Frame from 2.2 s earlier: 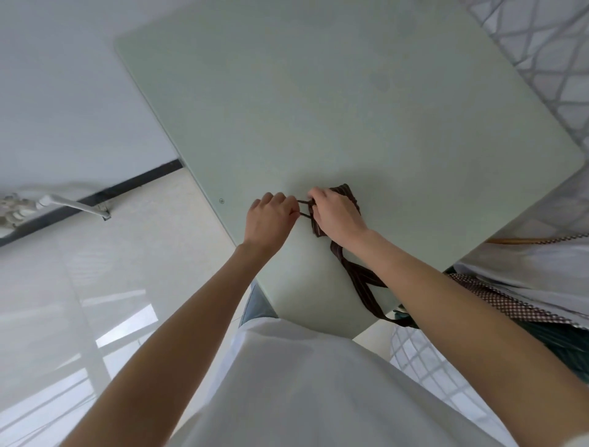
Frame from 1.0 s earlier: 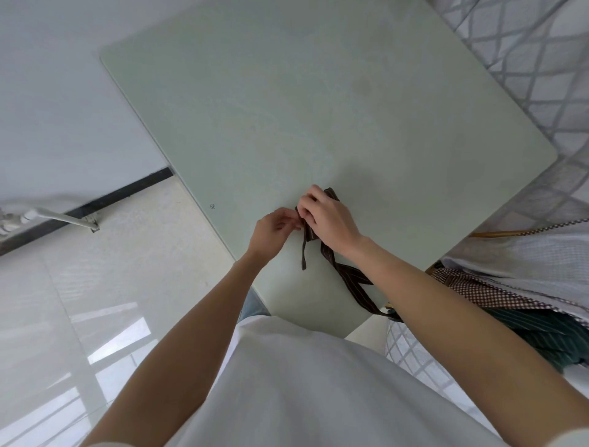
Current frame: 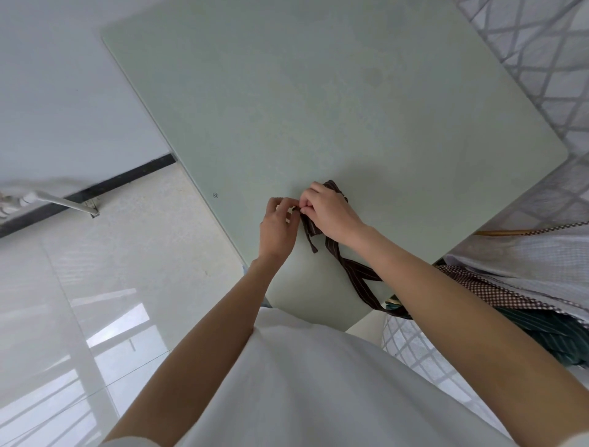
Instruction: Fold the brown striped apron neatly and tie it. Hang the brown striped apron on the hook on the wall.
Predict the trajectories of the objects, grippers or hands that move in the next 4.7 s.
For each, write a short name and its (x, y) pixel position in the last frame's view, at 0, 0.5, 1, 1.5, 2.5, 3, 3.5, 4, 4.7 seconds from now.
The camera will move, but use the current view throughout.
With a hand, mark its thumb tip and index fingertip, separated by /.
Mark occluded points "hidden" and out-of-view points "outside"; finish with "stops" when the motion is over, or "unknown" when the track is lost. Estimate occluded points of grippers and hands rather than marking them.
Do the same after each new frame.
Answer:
brown striped apron: (324, 208) (314, 211) (318, 207) (314, 206) (326, 226) (169, 234) outside hidden hidden
left hand: (296, 211)/(298, 207) (290, 225)/(290, 223) (281, 211)/(284, 210) (286, 210)/(283, 218) (330, 243)/(329, 237) (216, 138)/(217, 138) outside unknown
right hand: (303, 207)/(304, 207) (311, 207)/(304, 200) (340, 201)/(351, 174) (334, 202)/(333, 209) (362, 262)/(366, 247) (261, 109)/(247, 101) outside unknown

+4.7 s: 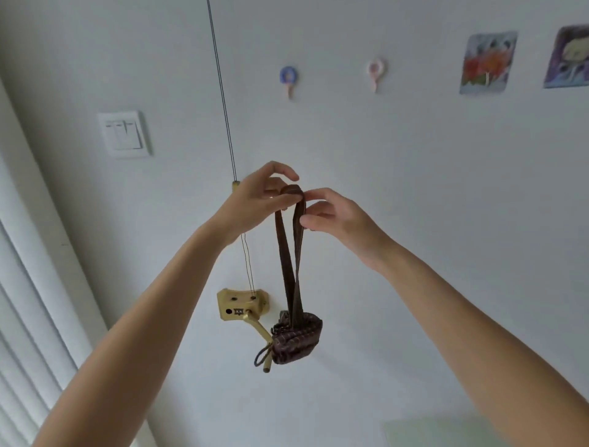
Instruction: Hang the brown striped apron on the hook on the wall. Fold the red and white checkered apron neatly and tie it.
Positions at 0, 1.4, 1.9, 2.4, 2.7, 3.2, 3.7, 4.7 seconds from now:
brown striped apron: (296, 336) (277, 240) (285, 244) (290, 252) (290, 251) (295, 252) (311, 283) hidden
left hand: (297, 196)/(297, 182) (268, 105)/(268, 109) (279, 105)/(277, 108) (289, 230)/(289, 223) (294, 237)/(291, 223) (296, 238)/(287, 232) (450, 425)/(440, 421) unknown
right hand: (300, 217)/(298, 199) (286, 120)/(289, 95) (292, 126)/(300, 109) (295, 243)/(303, 231) (308, 242)/(310, 244) (314, 241)/(316, 239) outside unknown

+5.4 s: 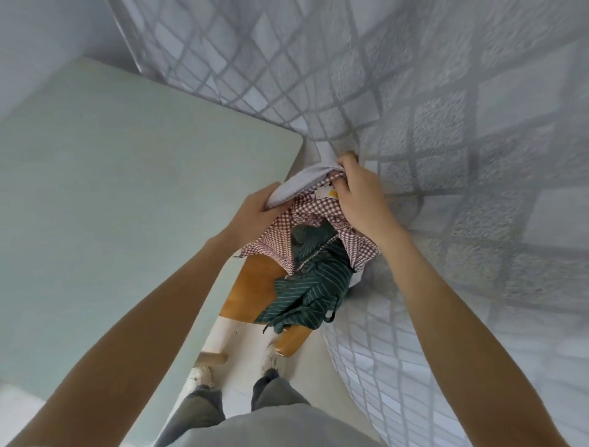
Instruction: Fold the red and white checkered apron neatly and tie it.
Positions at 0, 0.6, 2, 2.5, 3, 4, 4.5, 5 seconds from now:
red and white checkered apron: (308, 205) (103, 231) (114, 285) (121, 290) (143, 296) (196, 293) (262, 330) (209, 320)
left hand: (292, 202)/(293, 191) (51, 218)/(43, 209) (281, 279)/(281, 244) (310, 253)/(308, 254) (321, 287)/(320, 282) (360, 313)/(386, 293) (371, 284)/(367, 270) (324, 350)/(342, 334)
right hand: (334, 171)/(332, 171) (103, 194)/(99, 175) (303, 252)/(303, 248) (379, 264)/(379, 259) (380, 343)/(382, 331) (414, 370)/(425, 345) outside/(510, 446) (408, 333)/(405, 306)

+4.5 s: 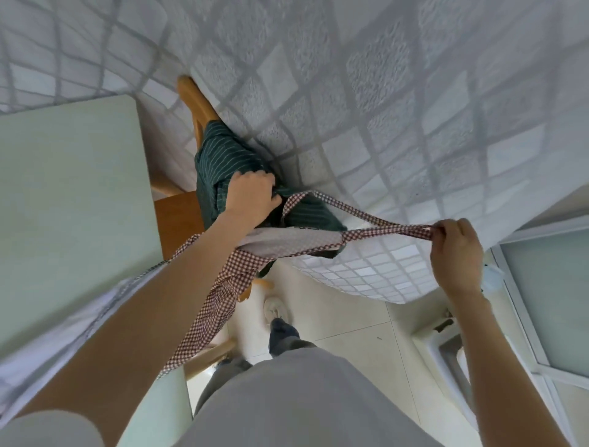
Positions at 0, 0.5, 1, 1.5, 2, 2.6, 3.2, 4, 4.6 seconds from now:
red and white checkered apron: (216, 295) (137, 325) (110, 361) (67, 359) outside outside outside outside (2, 401)
left hand: (278, 189)/(269, 179) (271, 269)/(278, 245) (135, 325)/(87, 277) (12, 364)/(13, 350) outside outside outside outside outside
right hand: (442, 230)/(438, 230) (316, 202)/(298, 181) (106, 288)/(109, 285) (28, 299)/(49, 291) outside (26, 325)/(6, 305) outside outside outside

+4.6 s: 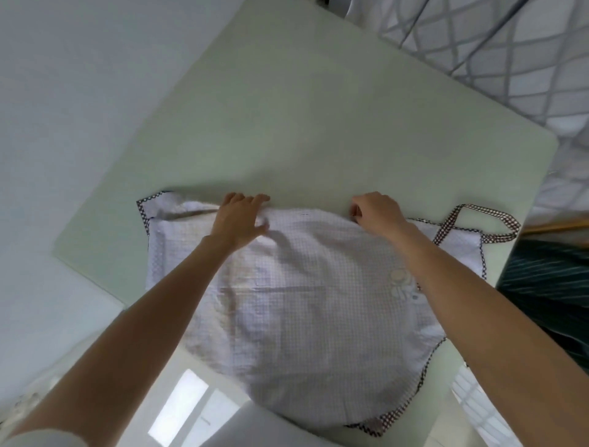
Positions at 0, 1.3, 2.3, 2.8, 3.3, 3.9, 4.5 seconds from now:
red and white checkered apron: (304, 295) (300, 256) (284, 235) (299, 239) (314, 247) (321, 264) (300, 284)
left hand: (268, 221)/(266, 196) (269, 176)/(254, 150) (359, 223)/(356, 197) (401, 306)/(401, 259) (405, 306)/(404, 265) (309, 406)/(305, 386) (292, 387)/(294, 372)
right hand: (356, 212)/(353, 206) (392, 137)/(394, 135) (423, 225)/(421, 213) (451, 262)/(454, 253) (499, 315)/(509, 289) (363, 404)/(371, 378) (415, 374)/(413, 372)

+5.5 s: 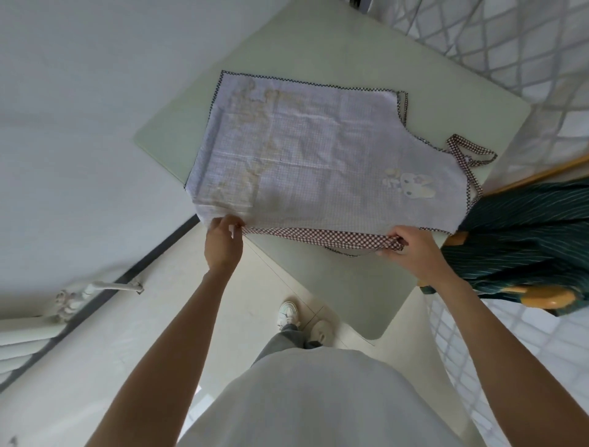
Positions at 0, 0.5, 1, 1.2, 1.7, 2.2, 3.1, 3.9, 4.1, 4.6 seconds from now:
red and white checkered apron: (318, 166) (325, 160) (324, 163) (325, 161) (325, 148) (327, 129) (321, 140) (314, 120) (313, 118) (309, 123)
left hand: (236, 228)/(242, 225) (223, 223)/(224, 216) (289, 257)/(266, 224) (283, 254)/(268, 235) (225, 187)/(231, 182) (240, 69)/(239, 72) (256, 80)/(253, 79) (200, 148)/(202, 145) (196, 148)/(196, 140) (200, 149)/(201, 135)
right hand: (376, 251)/(382, 244) (418, 219)/(419, 220) (401, 188)/(402, 194) (402, 189)/(402, 195) (410, 172)/(409, 176) (415, 74)/(413, 78) (391, 87)/(400, 84) (287, 160)/(300, 139) (287, 161)/(299, 139) (292, 148)/(302, 139)

